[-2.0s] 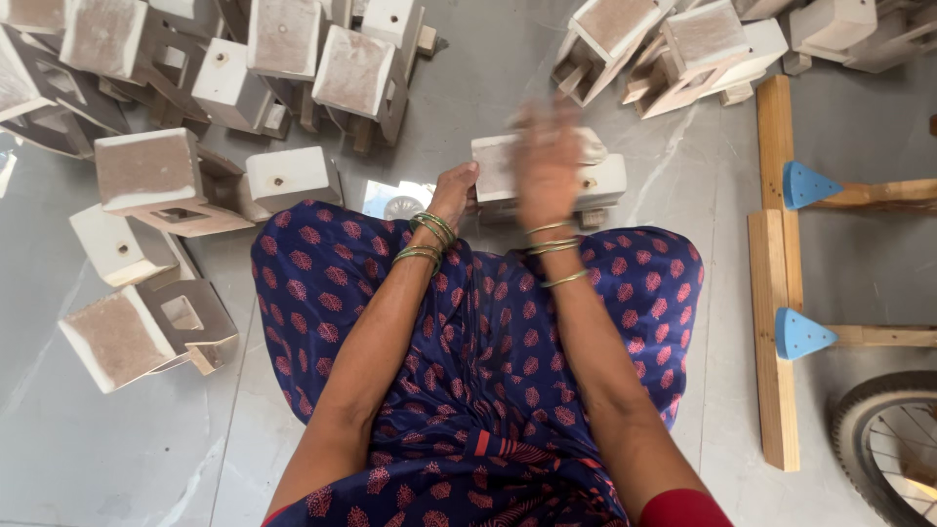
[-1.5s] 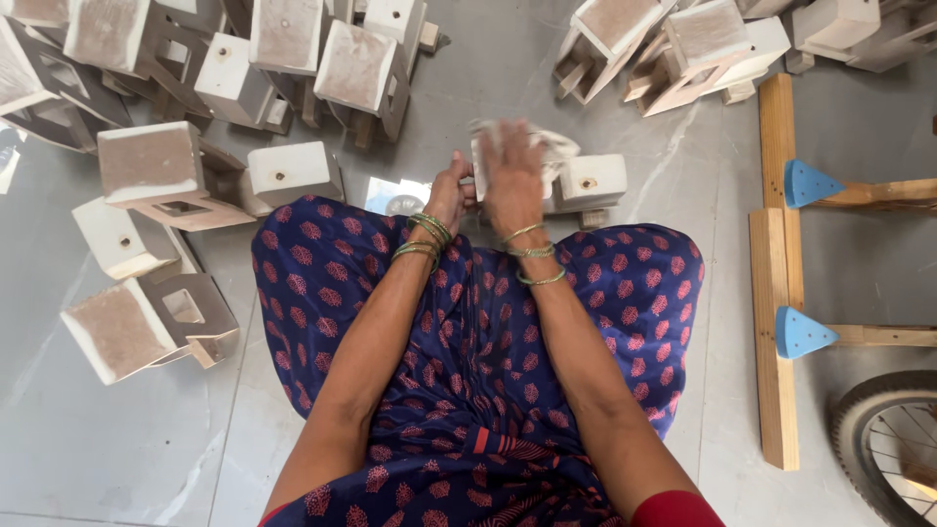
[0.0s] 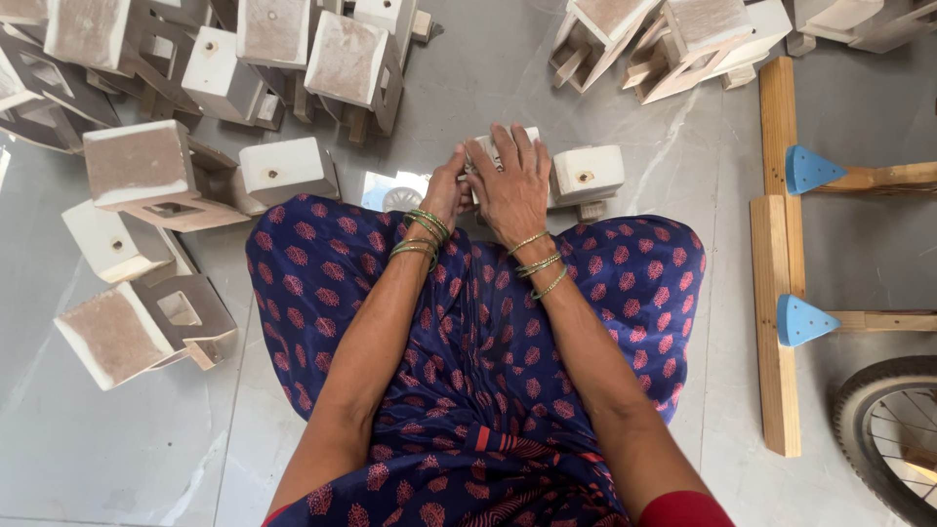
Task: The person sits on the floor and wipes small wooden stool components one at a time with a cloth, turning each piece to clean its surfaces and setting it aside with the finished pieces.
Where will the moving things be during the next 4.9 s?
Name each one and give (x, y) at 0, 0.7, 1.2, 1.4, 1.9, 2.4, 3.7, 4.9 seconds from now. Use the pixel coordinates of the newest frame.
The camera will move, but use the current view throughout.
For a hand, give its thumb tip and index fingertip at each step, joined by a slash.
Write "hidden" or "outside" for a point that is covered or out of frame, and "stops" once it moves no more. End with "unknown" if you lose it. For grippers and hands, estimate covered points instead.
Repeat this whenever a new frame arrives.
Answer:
crumpled grey cloth rag: (505, 158) (537, 150) (508, 165) (510, 162) (517, 160) (514, 168) (515, 151) (536, 138)
left hand: (461, 138)/(485, 166) (468, 147)/(487, 170) (481, 173)/(493, 174) (498, 212)/(478, 154) (504, 208)/(509, 194) (509, 174)/(496, 139) (510, 169)/(504, 163) (510, 216)/(509, 191)
right hand: (473, 176)/(475, 143) (524, 113)/(537, 111) (500, 152)/(514, 109) (510, 136)/(514, 128) (542, 164)/(552, 128) (535, 171)/(533, 154) (514, 179)/(522, 148) (525, 157)/(533, 130)

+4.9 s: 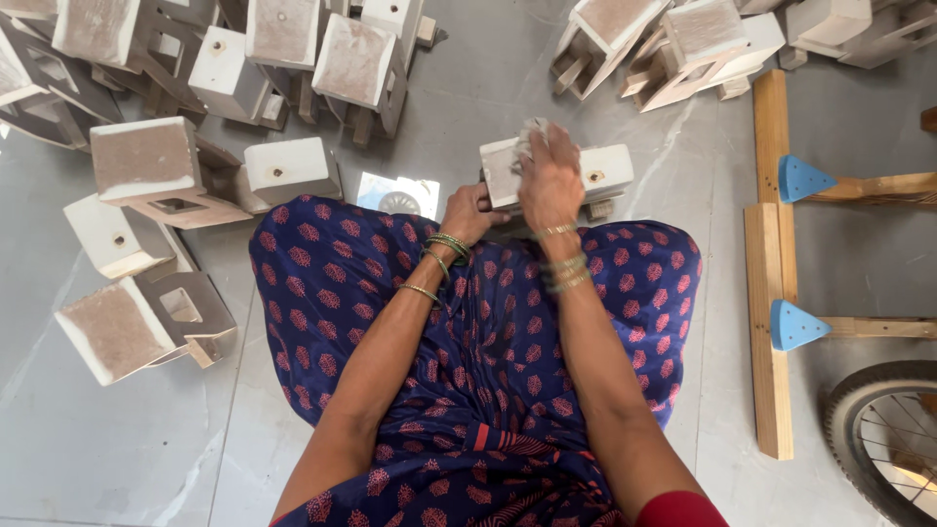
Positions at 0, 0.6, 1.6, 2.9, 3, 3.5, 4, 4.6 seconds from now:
white and brown wooden toy vehicle body: (549, 177) (549, 176) (537, 175) (534, 172) (532, 172) (529, 177) (526, 175) (518, 179)
crumpled grey cloth rag: (536, 143) (530, 146) (550, 149) (577, 162) (577, 162) (546, 143) (513, 148) (497, 168)
left hand: (509, 220)/(508, 195) (510, 220)/(509, 195) (494, 208)/(489, 185) (492, 181)/(491, 192) (488, 178)/(492, 191) (488, 172)/(487, 187) (480, 181)/(480, 181) (464, 173)/(470, 178)
right hand: (525, 162)/(533, 136) (526, 167)/(531, 136) (552, 151)/(549, 132) (585, 173)/(587, 150) (585, 174)/(586, 150) (554, 179)/(544, 145) (526, 175)/(508, 143) (507, 186)/(507, 158)

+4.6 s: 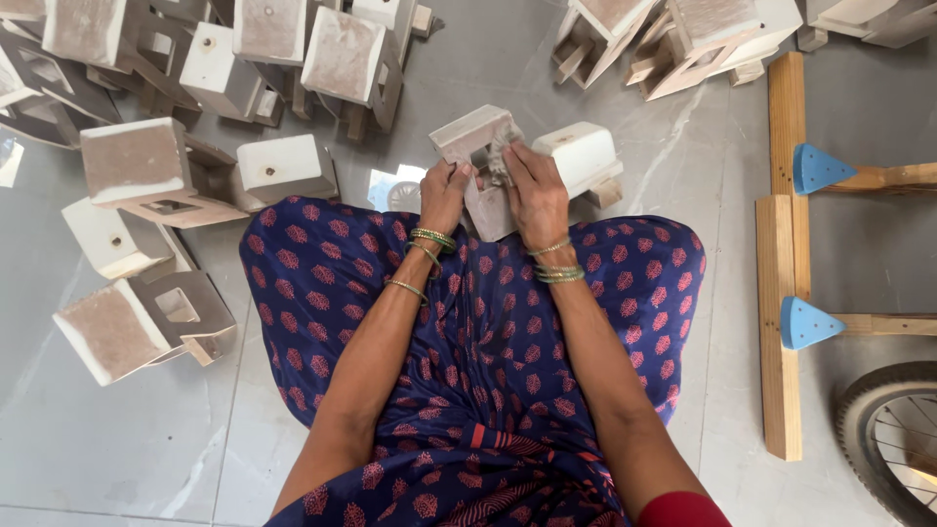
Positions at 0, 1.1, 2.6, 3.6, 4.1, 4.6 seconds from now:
crumpled grey cloth rag: (498, 161) (511, 182) (540, 196) (579, 186) (552, 177) (589, 193)
left hand: (465, 166)/(472, 170) (454, 154)/(463, 166) (454, 156)/(461, 167) (465, 185)/(464, 159) (466, 188)/(467, 165) (436, 180)/(432, 149)
right hand: (508, 179)/(507, 151) (505, 199)/(505, 175) (537, 197)/(541, 191) (575, 197)/(575, 182) (551, 185)/(547, 166) (588, 197)/(596, 176)

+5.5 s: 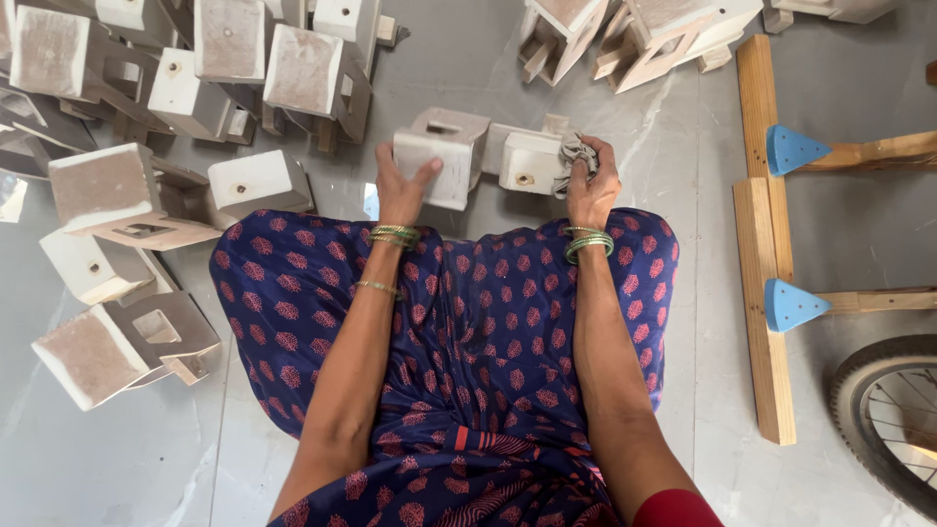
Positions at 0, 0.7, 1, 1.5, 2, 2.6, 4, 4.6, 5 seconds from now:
white and brown wooden toy vehicle body: (483, 158) (486, 184) (495, 187) (492, 186) (498, 187) (498, 189) (505, 190) stops
crumpled grey cloth rag: (577, 161) (513, 163) (517, 180) (513, 155) (517, 158) (572, 140) (480, 164) (437, 172) (458, 155)
left hand: (439, 161)/(402, 147) (448, 223)/(416, 198) (455, 232)/(422, 204) (459, 232)/(426, 207) (463, 234)/(430, 212) (459, 234)/(429, 213) (470, 240)/(435, 217) stops
right hand: (582, 163)/(586, 139) (529, 168)/(517, 150) (533, 189)/(520, 168) (515, 160)/(503, 146) (516, 160)/(507, 149) (581, 133)/(577, 107) (485, 175)/(466, 157) (438, 177)/(418, 161) (467, 145)/(450, 133)

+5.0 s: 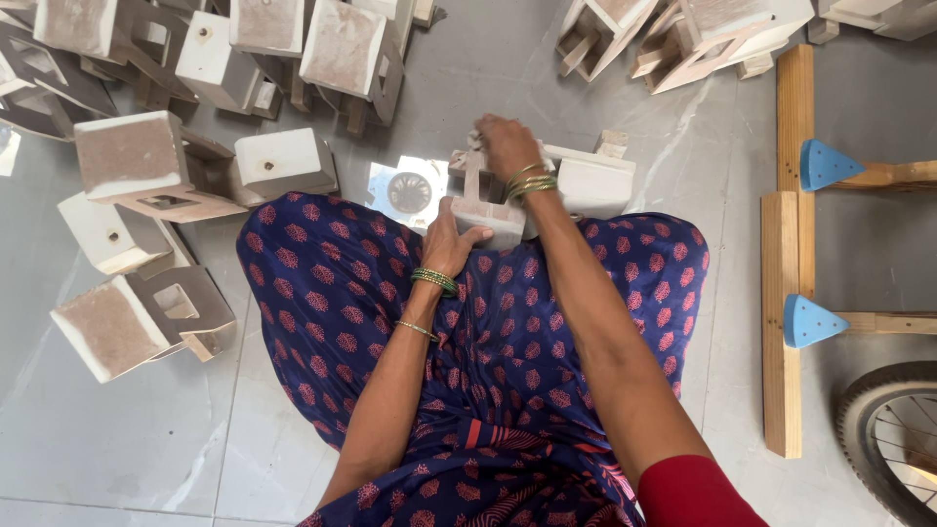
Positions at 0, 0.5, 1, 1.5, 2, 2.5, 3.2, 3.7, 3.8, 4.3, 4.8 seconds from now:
white and brown wooden toy vehicle body: (533, 183) (535, 180) (537, 180) (535, 179) (531, 179) (531, 181) (531, 178) (527, 177) (529, 173) (527, 153) (534, 151)
crumpled grey cloth rag: (480, 143) (469, 192) (516, 211) (514, 227) (532, 146) (518, 179) (472, 138) (544, 163) (544, 198) (527, 133) (551, 169)
left hand: (492, 231)/(458, 202) (494, 229)/(458, 201) (492, 229)/(457, 198) (490, 227)/(455, 201) (489, 225)/(452, 196) (490, 230)/(455, 202) (491, 226)/(453, 199) (495, 202)/(456, 179) (494, 197)/(451, 172) (495, 143)/(456, 141) (508, 127)/(474, 137)
right hand: (490, 134)/(474, 120) (473, 203)/(454, 179) (516, 215)/(499, 200) (522, 225)/(499, 212) (538, 142)/(523, 129) (534, 178)/(510, 166) (477, 135)/(458, 121) (554, 160)/(558, 139) (549, 188)/(554, 172) (539, 143)/(542, 116) (560, 170)/(560, 143)

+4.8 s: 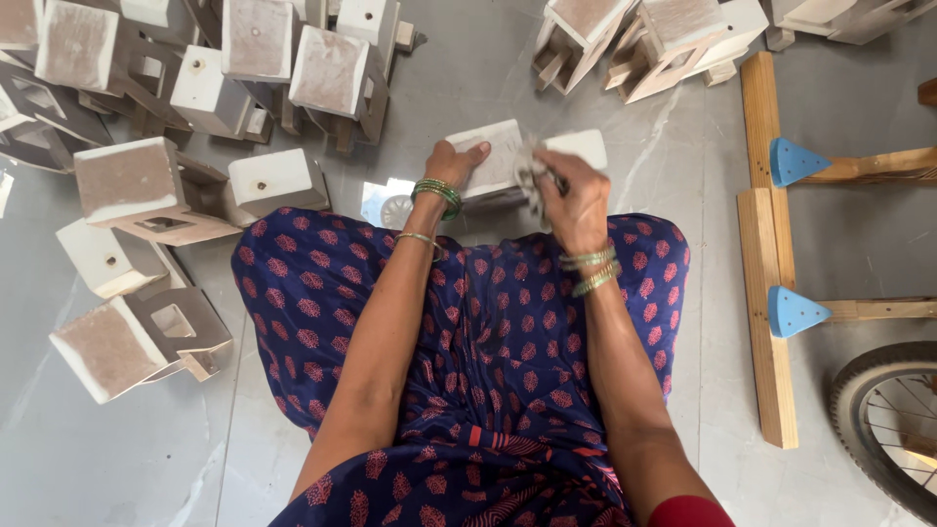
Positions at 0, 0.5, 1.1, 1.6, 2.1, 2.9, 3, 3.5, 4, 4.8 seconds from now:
crumpled grey cloth rag: (534, 179) (490, 144) (479, 177) (456, 166) (522, 162) (502, 177) (526, 147) (499, 174) (494, 195) (484, 229)
left hand: (492, 142)/(461, 154) (469, 217)/(456, 183) (466, 207)/(472, 197) (466, 204)/(462, 204) (476, 194)/(477, 197) (477, 212)/(472, 197) (478, 209)/(474, 199) (471, 204)/(463, 203) (440, 176)/(468, 196) (455, 182)/(470, 196)
right hand: (543, 179)/(542, 153) (503, 150)/(498, 121) (500, 202)/(473, 172) (462, 205)/(446, 179) (540, 189)/(534, 161) (506, 184)/(495, 162) (537, 172)/(528, 148) (500, 180)/(503, 164) (499, 196)/(505, 181) (483, 236)/(492, 219)

